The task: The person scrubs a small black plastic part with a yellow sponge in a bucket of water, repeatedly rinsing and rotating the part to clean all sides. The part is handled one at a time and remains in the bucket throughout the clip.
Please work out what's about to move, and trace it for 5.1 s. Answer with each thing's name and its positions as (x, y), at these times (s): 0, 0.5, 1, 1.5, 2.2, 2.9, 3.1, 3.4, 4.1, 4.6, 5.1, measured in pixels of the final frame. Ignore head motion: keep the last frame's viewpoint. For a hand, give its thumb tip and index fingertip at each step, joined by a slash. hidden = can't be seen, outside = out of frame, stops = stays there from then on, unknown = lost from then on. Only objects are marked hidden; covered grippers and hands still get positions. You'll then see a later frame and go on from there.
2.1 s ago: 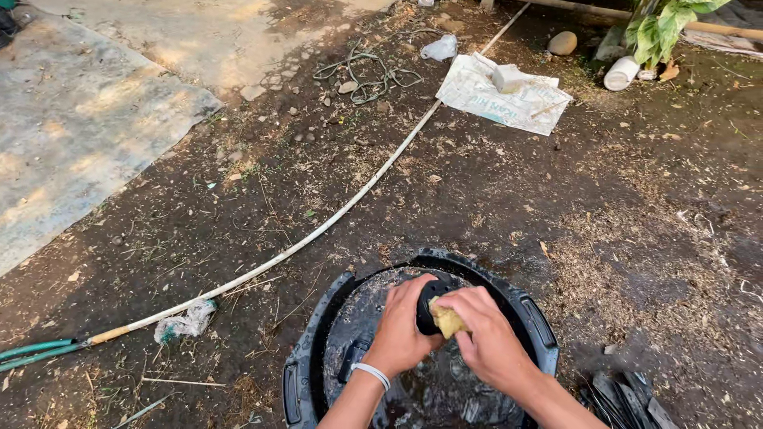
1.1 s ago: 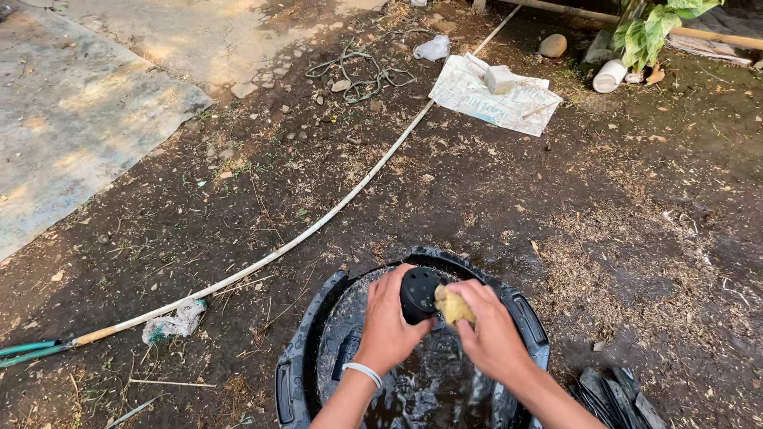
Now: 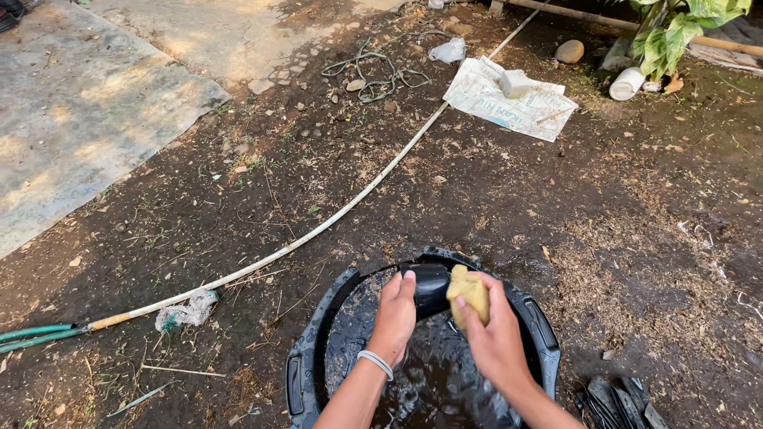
small black plastic pot: (427, 290) (463, 340) (425, 300) (429, 289) (435, 285) (419, 280) (422, 278) (425, 280) (418, 286) (422, 284) (427, 286)
yellow sponge: (469, 296) (462, 292) (433, 322) (431, 320) (442, 311) (444, 306) (447, 301) (460, 292) (450, 300) (454, 304) (461, 303)
left hand: (409, 271)/(424, 275) (450, 317)/(453, 334) (397, 276)/(428, 289) (378, 263)/(430, 278) (416, 278)/(434, 284) (416, 281)/(438, 288) (402, 277)/(432, 274) (404, 277)/(425, 275) (423, 287)/(447, 289) (388, 277)/(431, 280) (396, 281)/(427, 281)
right hand: (464, 303)/(474, 282) (461, 296)/(467, 271) (443, 341)/(430, 302) (443, 343)/(427, 308) (452, 337)/(440, 299) (450, 328)/(443, 292) (454, 320)/(450, 288) (457, 308)/(461, 276) (455, 318)/(451, 282) (457, 325)/(454, 286) (464, 327)/(461, 289)

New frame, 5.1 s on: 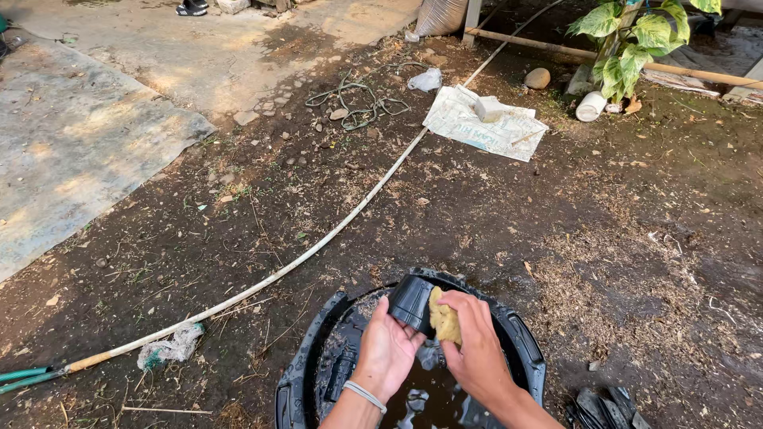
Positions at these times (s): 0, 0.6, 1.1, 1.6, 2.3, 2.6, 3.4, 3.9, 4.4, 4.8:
small black plastic pot: (412, 303) (404, 295) (421, 320) (414, 302) (406, 295) (435, 284) (416, 286) (439, 291) (388, 310) (398, 321)
yellow sponge: (445, 317) (433, 321) (439, 316) (428, 330) (437, 324) (432, 318) (445, 312) (475, 303) (439, 318) (430, 310)
left hand: (383, 300)/(413, 298) (375, 294)/(403, 293) (399, 306)/(423, 315) (391, 298)/(415, 299) (370, 289)/(399, 286) (402, 295)/(430, 298) (398, 298)/(419, 299) (404, 307)/(429, 296) (356, 287)/(376, 280) (379, 289)/(390, 301)
right hand: (449, 340)/(443, 303) (440, 349)/(430, 308) (448, 333)/(439, 297) (436, 357)/(419, 317) (447, 347)/(435, 304) (443, 345)/(434, 302) (431, 328)/(448, 290) (467, 304)/(478, 287) (429, 327)/(443, 292) (446, 330)/(426, 309)

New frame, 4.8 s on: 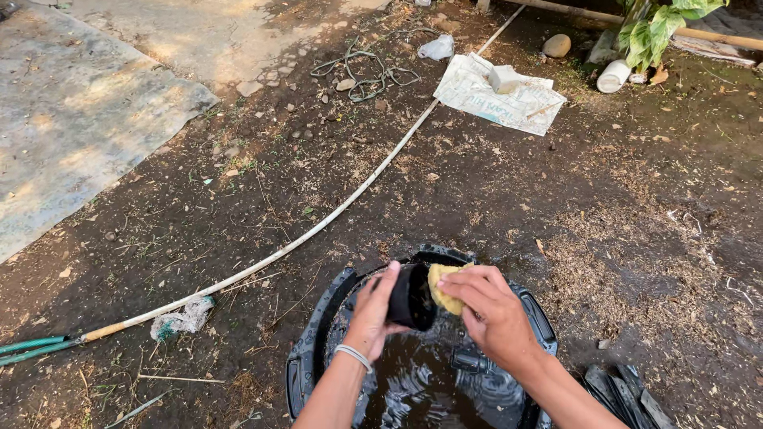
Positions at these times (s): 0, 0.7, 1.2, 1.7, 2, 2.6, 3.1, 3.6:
small black plastic pot: (411, 297) (410, 313) (418, 317) (422, 335) (418, 340) (415, 323) (432, 318) (429, 315)
yellow sponge: (447, 287) (427, 325) (432, 336) (427, 344) (423, 350) (421, 360) (449, 318) (443, 326)
left hand: (393, 264)/(404, 277) (401, 282)/(406, 295) (416, 286)/(413, 290) (422, 300)/(428, 314) (413, 302)/(420, 320) (399, 289)/(413, 294) (419, 285)/(442, 286) (418, 279)/(439, 288)
right hand: (463, 308)/(443, 286) (437, 339)/(421, 323) (438, 345)/(433, 336) (439, 350)/(440, 345) (436, 362)/(425, 341) (414, 353)/(411, 342) (447, 296)/(452, 286) (447, 316)/(450, 317)

